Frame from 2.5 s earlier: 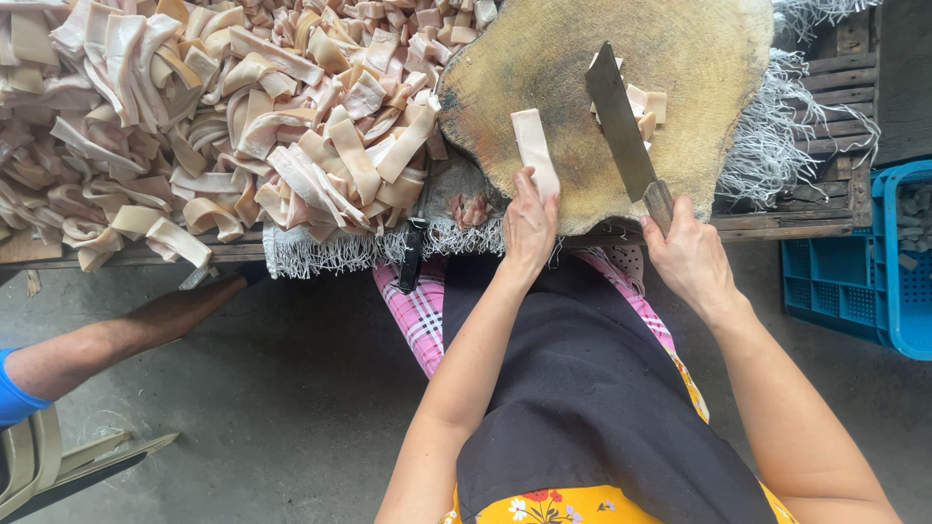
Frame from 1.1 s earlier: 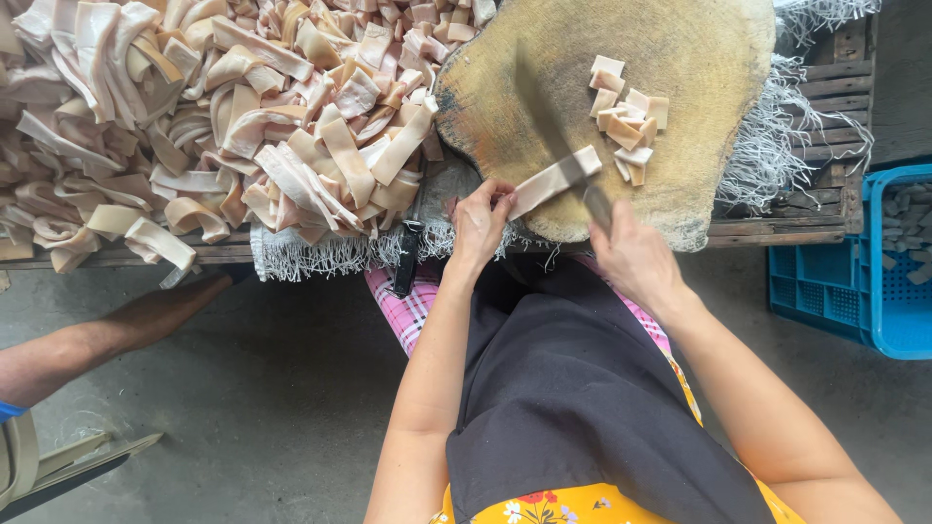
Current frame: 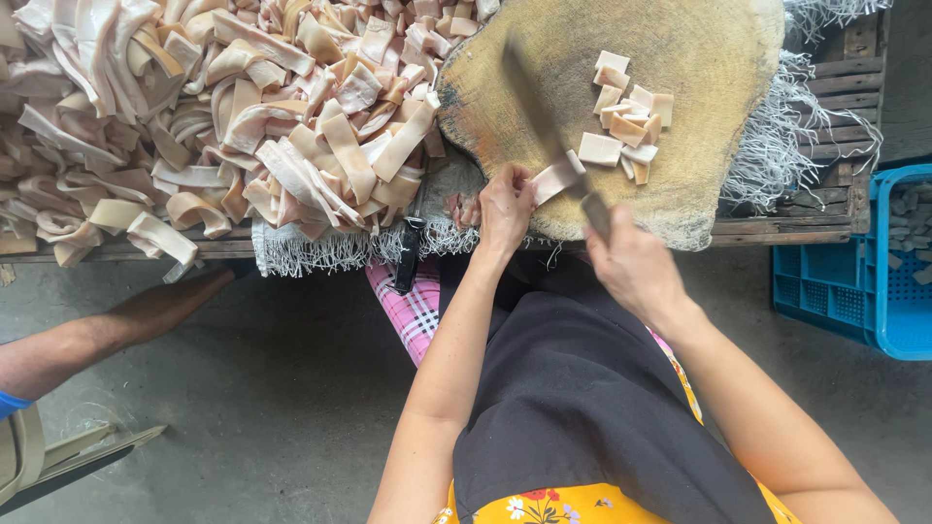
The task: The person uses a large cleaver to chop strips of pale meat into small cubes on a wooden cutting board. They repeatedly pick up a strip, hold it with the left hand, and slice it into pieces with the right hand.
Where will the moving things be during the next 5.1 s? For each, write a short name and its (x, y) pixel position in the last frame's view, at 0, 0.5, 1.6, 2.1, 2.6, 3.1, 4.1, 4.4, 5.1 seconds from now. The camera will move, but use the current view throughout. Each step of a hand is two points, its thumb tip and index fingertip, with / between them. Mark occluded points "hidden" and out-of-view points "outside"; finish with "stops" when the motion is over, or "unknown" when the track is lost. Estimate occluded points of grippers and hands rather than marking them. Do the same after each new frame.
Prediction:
large cleaver with wooden handle: (549, 134) (556, 137) (607, 136) (565, 139) (553, 143) (550, 111) (567, 107) (543, 185) (595, 139)
pale meat strip: (405, 140) (404, 137) (543, 181) (537, 190) (542, 179) (548, 176) (530, 184) hidden hidden
left hand: (529, 184)/(526, 176) (406, 160)/(393, 141) (514, 185)/(504, 185) (499, 202)/(492, 199) (509, 193)/(504, 190) (524, 184)/(516, 181) (462, 170)/(457, 157) (427, 151)/(410, 121) (339, 99)/(352, 125)
right hand: (587, 228)/(612, 218) (605, 247)/(624, 232) (633, 224)/(651, 222) (598, 222)/(624, 211) (586, 219)/(614, 210) (590, 215)/(613, 200) (610, 223)/(632, 209) (593, 257)/(610, 242) (627, 220)/(655, 214)

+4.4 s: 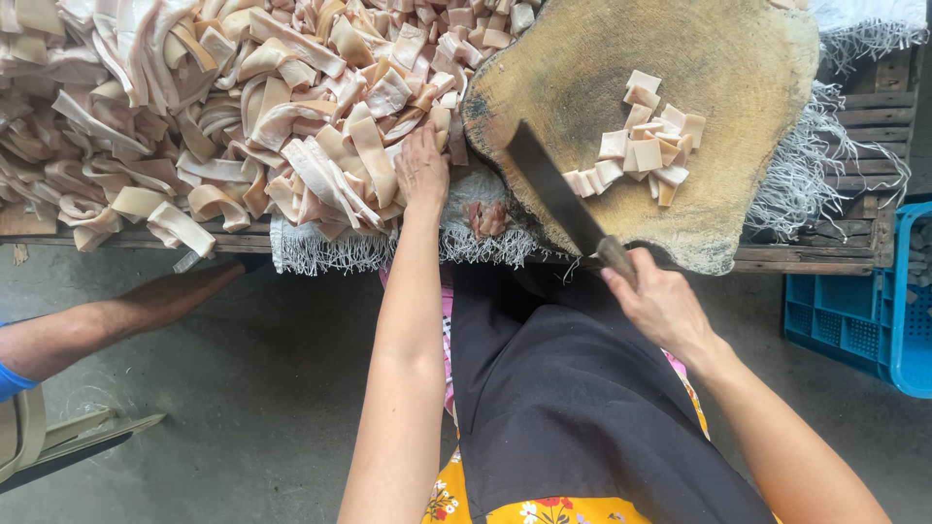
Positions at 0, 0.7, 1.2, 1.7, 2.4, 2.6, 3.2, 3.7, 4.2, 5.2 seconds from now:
large cleaver with wooden handle: (562, 198) (617, 155) (618, 154) (625, 153) (630, 150) (636, 155) (635, 153) (635, 150) (637, 151) (578, 143)
long pale meat strip with tan skin: hidden hidden hidden (368, 148) (568, 123) (608, 107) (609, 108) (599, 130) (550, 197) (531, 198)
left hand: (446, 156)/(432, 126) (365, 101)/(376, 127) (356, 131)/(364, 149) (380, 146)/(372, 138) (562, 133)/(563, 100) (557, 134)/(544, 108) (511, 149)/(506, 141) (556, 157)/(568, 151) (529, 205)/(536, 191) (489, 217)/(486, 207)
right hand: (608, 272)/(626, 259) (644, 238)/(672, 233) (643, 239)/(671, 234) (648, 237)/(674, 234) (648, 234)/(672, 236) (650, 236)/(672, 237) (650, 235)/(671, 236) (657, 234)/(680, 234) (662, 231)/(687, 223) (616, 226)/(640, 216)

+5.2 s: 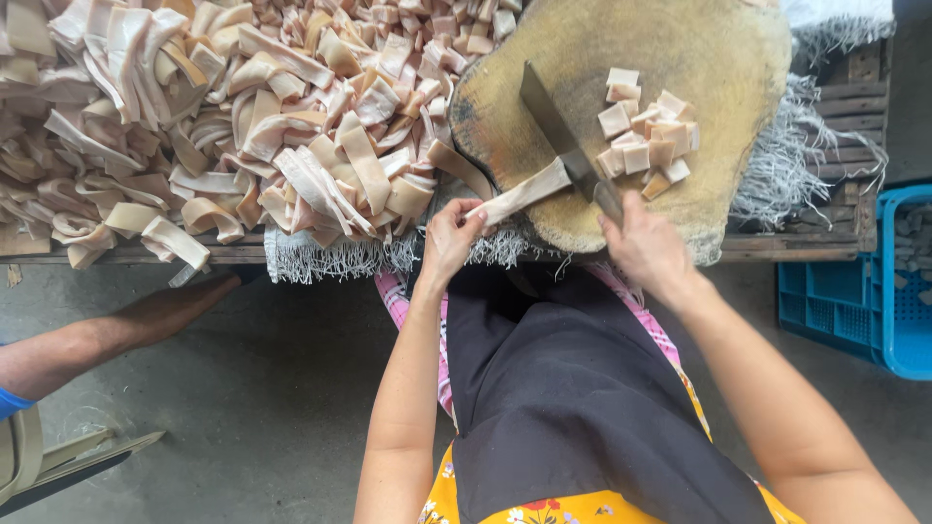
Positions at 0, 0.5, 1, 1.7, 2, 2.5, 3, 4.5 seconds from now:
large cleaver with wooden handle: (564, 138) (628, 71) (630, 72) (641, 75) (585, 146) (568, 153) (559, 155) (622, 148)
long pale meat strip with tan skin: (521, 195) (542, 189) (544, 188) (553, 183) (541, 193) (549, 194) (560, 190) hidden
left hand: (481, 215)/(478, 205) (502, 202)/(502, 192) (499, 206)/(498, 198) (527, 192)/(519, 187) (525, 199)/(516, 193) (533, 197)/(525, 192) (547, 193)/(540, 191) (442, 162)/(433, 154)
right hand: (604, 217)/(627, 207) (638, 186)/(660, 172) (649, 183)/(673, 172) (641, 191)/(666, 180) (623, 223)/(649, 219) (606, 232)/(630, 219) (594, 236)/(619, 222) (652, 230)/(676, 222)

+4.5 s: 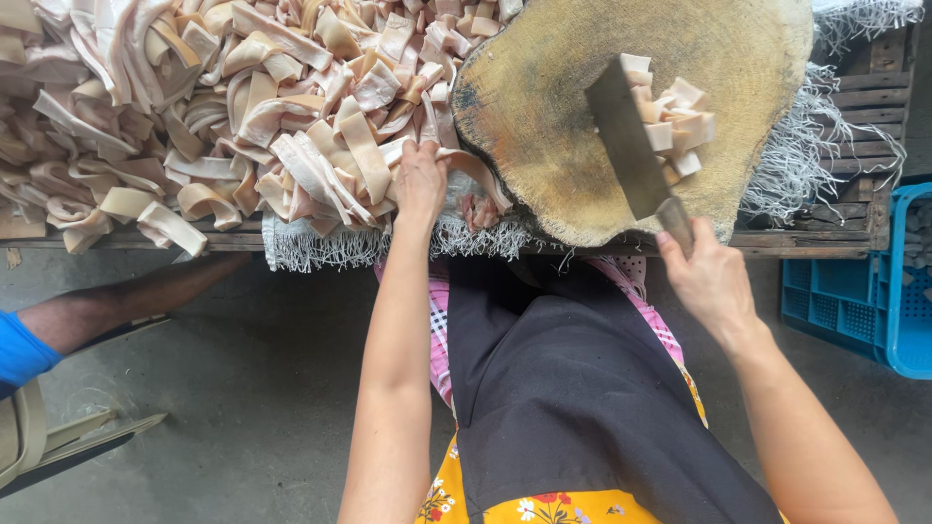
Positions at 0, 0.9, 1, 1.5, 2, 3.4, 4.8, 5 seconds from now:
large cleaver with wooden handle: (632, 146) (628, 139) (632, 102) (605, 114) (591, 132) (602, 104) (630, 143) (631, 141)
long pale meat strip: (469, 167) (546, 187) (546, 187) (529, 202) (541, 192) (556, 181) hidden hidden
left hand: (445, 156)/(436, 146) (501, 209)/(494, 196) (499, 211)/(491, 200) (490, 216)/(486, 207) (511, 203)/(506, 197) (537, 183)/(532, 176) (419, 141)/(414, 142) (410, 121)/(417, 119)
right hand: (660, 231)/(685, 224) (653, 222)/(676, 214) (658, 206)/(683, 201) (638, 202)/(660, 186) (628, 210)/(648, 208) (634, 203)/(655, 193) (653, 231)/(681, 221) (653, 226)/(680, 217)

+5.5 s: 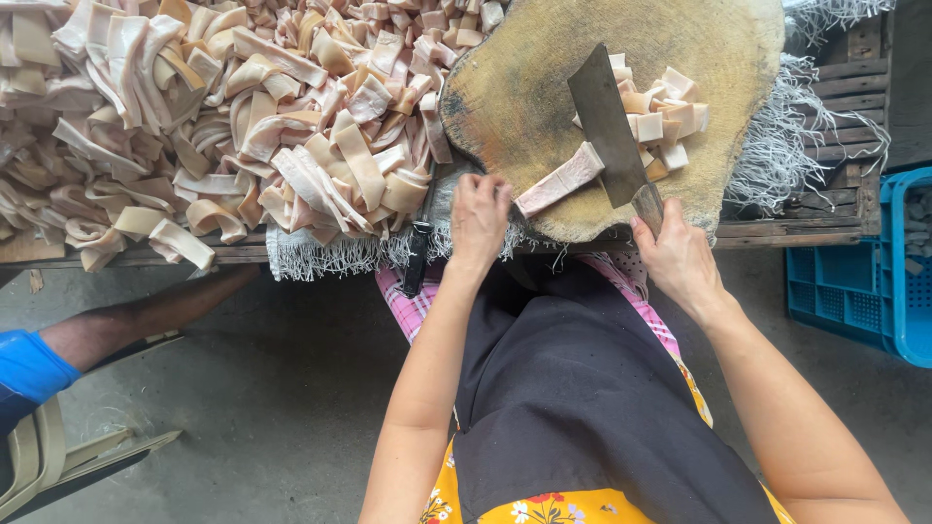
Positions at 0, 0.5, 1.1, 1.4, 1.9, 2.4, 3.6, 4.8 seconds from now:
large cleaver with wooden handle: (610, 135) (599, 129) (584, 125) (565, 92) (602, 75) (585, 94) (598, 152) (602, 136)
pinkish meat strip: (559, 180) (540, 186) (522, 202) (539, 192) (550, 186) (546, 188) hidden hidden
pinkish meat strip: (435, 128) (435, 128) (435, 128) (435, 128) (435, 128) (435, 128) (427, 128) (493, 122)
left hand: (508, 188)/(499, 180) (511, 199)/(500, 195) (498, 211)/(492, 207) (515, 202)/(509, 198) (522, 196)/(517, 191) (526, 190)/(528, 181) (439, 139)/(423, 131) (469, 132)/(483, 132)
right hand: (634, 219)/(661, 213) (629, 217)/(651, 206) (621, 205)/(645, 198) (599, 209)/(618, 195) (620, 194)/(646, 184) (622, 197)/(642, 182) (633, 228)/(658, 217) (630, 220)/(655, 219)

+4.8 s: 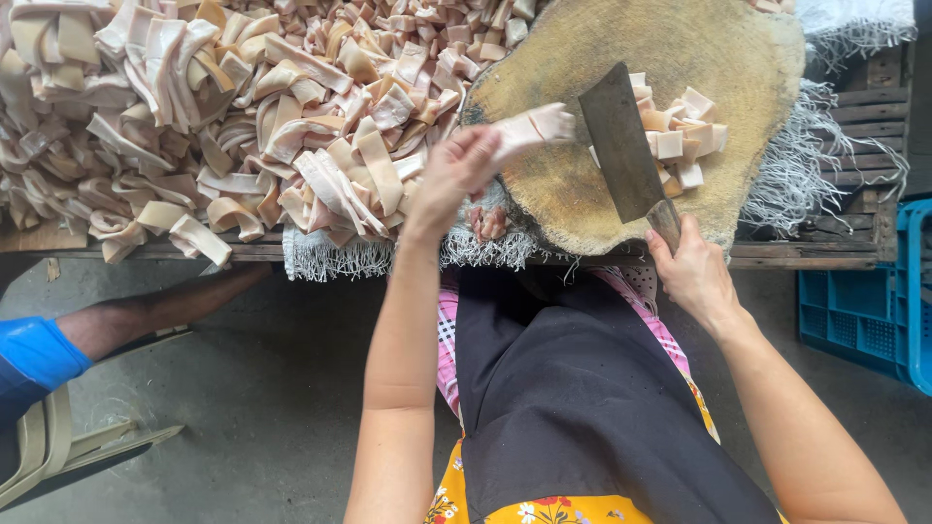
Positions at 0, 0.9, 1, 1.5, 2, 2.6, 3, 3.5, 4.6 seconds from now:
large cleaver with wooden handle: (625, 151) (581, 154) (587, 125) (584, 149) (575, 167) (572, 172) (637, 106) (618, 151) (571, 202)
pinkish meat strip: (524, 132) (535, 208) (544, 201) (532, 204) (548, 204) (550, 206) (557, 199) (564, 199) hidden
left hand: (496, 141)/(508, 142) (503, 221)/(499, 215) (510, 220)/(505, 215) (501, 217)/(500, 210) (525, 212)/(521, 207) (535, 210)/(533, 207) (541, 203)/(535, 196) (549, 200)/(551, 191) (451, 170)/(438, 151)
right hand: (649, 234)/(674, 235) (621, 225)/(643, 216) (628, 212)/(655, 204) (623, 227)/(644, 217) (611, 248)/(635, 229) (611, 252)/(636, 239) (654, 227)/(676, 219) (650, 231)/(670, 231) (626, 274)/(640, 255)

